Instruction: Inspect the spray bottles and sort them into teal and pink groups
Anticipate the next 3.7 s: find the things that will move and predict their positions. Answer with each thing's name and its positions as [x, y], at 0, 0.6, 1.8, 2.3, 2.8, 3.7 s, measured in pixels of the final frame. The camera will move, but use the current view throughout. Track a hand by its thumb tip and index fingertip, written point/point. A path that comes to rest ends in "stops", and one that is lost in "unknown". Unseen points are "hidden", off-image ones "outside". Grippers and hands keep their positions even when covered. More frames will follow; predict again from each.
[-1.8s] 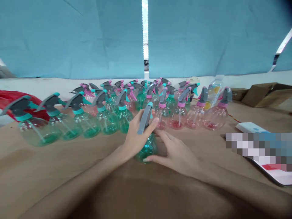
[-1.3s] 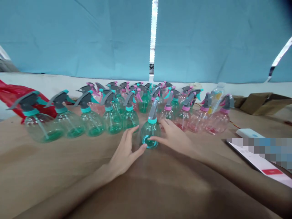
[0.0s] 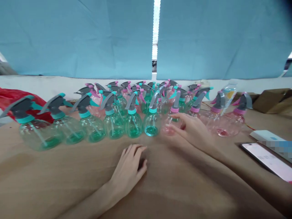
pink spray bottle: [173, 116] [173, 114] [167, 153] hidden hidden [171, 148]
left hand: [142, 160]/[147, 150] [153, 153]/[156, 148] [171, 141]/[175, 121] unknown
right hand: [171, 125]/[171, 117] [169, 121]/[176, 110] [178, 176]/[170, 142] [182, 169]/[172, 143] unknown

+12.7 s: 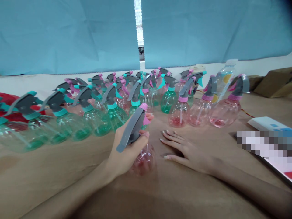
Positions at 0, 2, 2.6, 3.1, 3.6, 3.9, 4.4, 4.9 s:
pink spray bottle: [142, 143] [141, 148] [162, 153] [165, 148] [162, 119] [159, 111] [158, 108] [158, 106]
left hand: [147, 133]/[151, 118] [146, 133]/[150, 124] [183, 139]/[170, 118] [148, 159]/[142, 139] [147, 166]/[150, 151] stops
right hand: [168, 159]/[161, 139] [165, 166]/[159, 140] [158, 182]/[162, 149] [162, 168]/[166, 141] [158, 129]/[165, 119] [157, 120]/[163, 111] [156, 117]/[164, 109] [178, 117]/[182, 110]

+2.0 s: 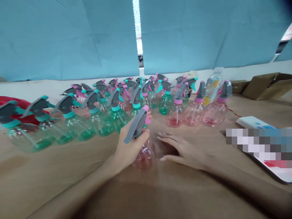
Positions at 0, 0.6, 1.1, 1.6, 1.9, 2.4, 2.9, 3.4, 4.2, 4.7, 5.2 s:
pink spray bottle: [143, 141] [160, 144] [162, 142] [160, 119] [157, 112] [157, 109] stops
pink spray bottle: [177, 107] [177, 107] [177, 107] [177, 107] [177, 107] [177, 107] [177, 107] [177, 106] [182, 125] [158, 146] [139, 141]
left hand: [147, 130]/[150, 122] [177, 133]/[167, 116] [149, 154]/[143, 137] [148, 161]/[150, 148] [147, 162]/[149, 150] [147, 161]/[150, 149] [147, 161]/[150, 150] [149, 157]/[155, 151] [182, 127]/[172, 110] [161, 131]/[164, 122] [143, 130]/[150, 121]
right hand: [164, 160]/[158, 138] [158, 170]/[160, 143] [161, 159]/[164, 137] [157, 128]/[163, 119] [156, 120]/[161, 113] [155, 118]/[162, 110] [174, 116]/[177, 111] [174, 111]/[181, 100] [177, 136]/[182, 124] [151, 181]/[153, 141] [163, 163]/[157, 141]

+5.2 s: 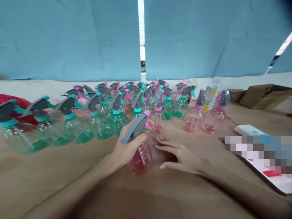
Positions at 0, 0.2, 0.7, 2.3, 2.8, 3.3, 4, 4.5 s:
left hand: [144, 134]/[151, 126] [144, 135]/[146, 134] [143, 135]/[146, 133] [145, 133]/[144, 135] [145, 136]/[148, 133] [144, 135]/[146, 131] [147, 135]/[148, 131] [148, 134]/[153, 124]

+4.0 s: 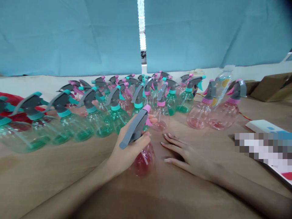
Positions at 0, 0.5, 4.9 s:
left hand: [149, 134]/[150, 129] [150, 133]/[155, 122] [148, 135]/[152, 129]

